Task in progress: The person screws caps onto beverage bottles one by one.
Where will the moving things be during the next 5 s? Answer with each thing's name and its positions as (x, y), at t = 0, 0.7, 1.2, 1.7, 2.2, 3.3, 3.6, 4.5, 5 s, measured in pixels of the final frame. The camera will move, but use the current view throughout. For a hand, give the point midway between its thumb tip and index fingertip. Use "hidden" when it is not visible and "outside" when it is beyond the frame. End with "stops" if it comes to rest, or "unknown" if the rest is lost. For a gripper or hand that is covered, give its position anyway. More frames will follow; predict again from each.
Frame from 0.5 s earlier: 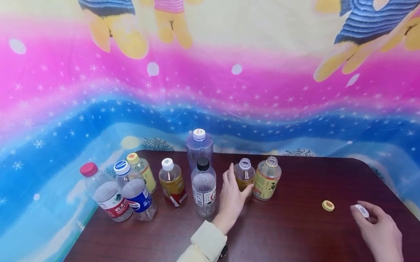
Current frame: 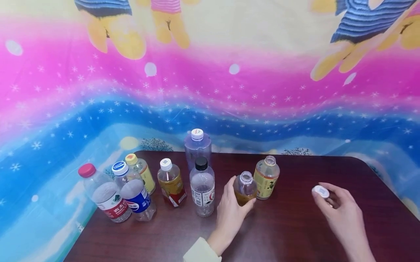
tea bottle with amber and red label: (245, 191) (248, 204) (244, 207) stops
white bottle cap: (321, 191) (266, 187) (249, 189) stops
left hand: (247, 188) (251, 202) (249, 203) stops
right hand: (320, 189) (262, 186) (247, 189) stops

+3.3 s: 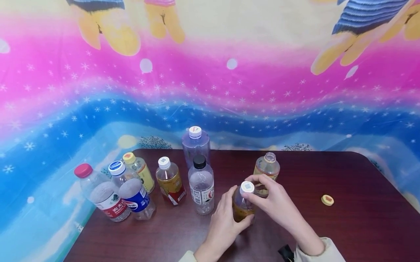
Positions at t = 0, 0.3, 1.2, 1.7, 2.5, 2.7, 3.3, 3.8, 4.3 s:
tea bottle with amber and red label: (243, 205) (243, 204) (243, 205) (242, 204) (242, 205) (242, 204) (242, 204) (242, 203) (238, 184)
white bottle cap: (247, 187) (247, 187) (247, 186) (246, 187) (247, 187) (246, 187) (246, 187) (247, 186) (242, 167)
left hand: (247, 201) (247, 201) (247, 201) (247, 201) (247, 201) (246, 201) (243, 203) (244, 206) (238, 185)
right hand: (246, 188) (244, 186) (244, 185) (246, 187) (244, 187) (245, 187) (245, 186) (248, 184) (321, 170)

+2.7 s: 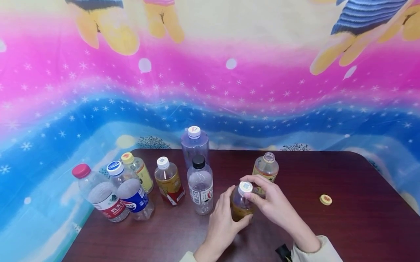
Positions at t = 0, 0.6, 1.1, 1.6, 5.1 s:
tea bottle with amber and red label: (241, 205) (241, 204) (241, 203) (237, 184) (229, 171)
white bottle cap: (245, 187) (245, 187) (247, 186) (241, 167) (230, 150)
left hand: (245, 201) (242, 203) (243, 206) (238, 185) (262, 173)
right hand: (245, 187) (244, 186) (247, 184) (320, 170) unknown

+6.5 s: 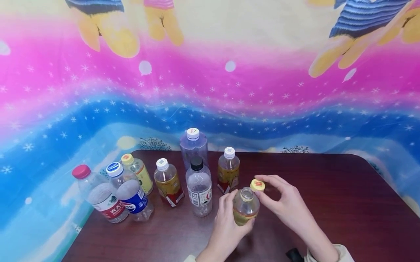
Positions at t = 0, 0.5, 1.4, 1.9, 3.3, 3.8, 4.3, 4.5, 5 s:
yellow bottle cap: (258, 185) (245, 192) stops
right hand: (256, 186) (245, 193) (245, 195) (244, 194) (239, 194) (243, 196) (245, 195) (247, 195) (242, 194)

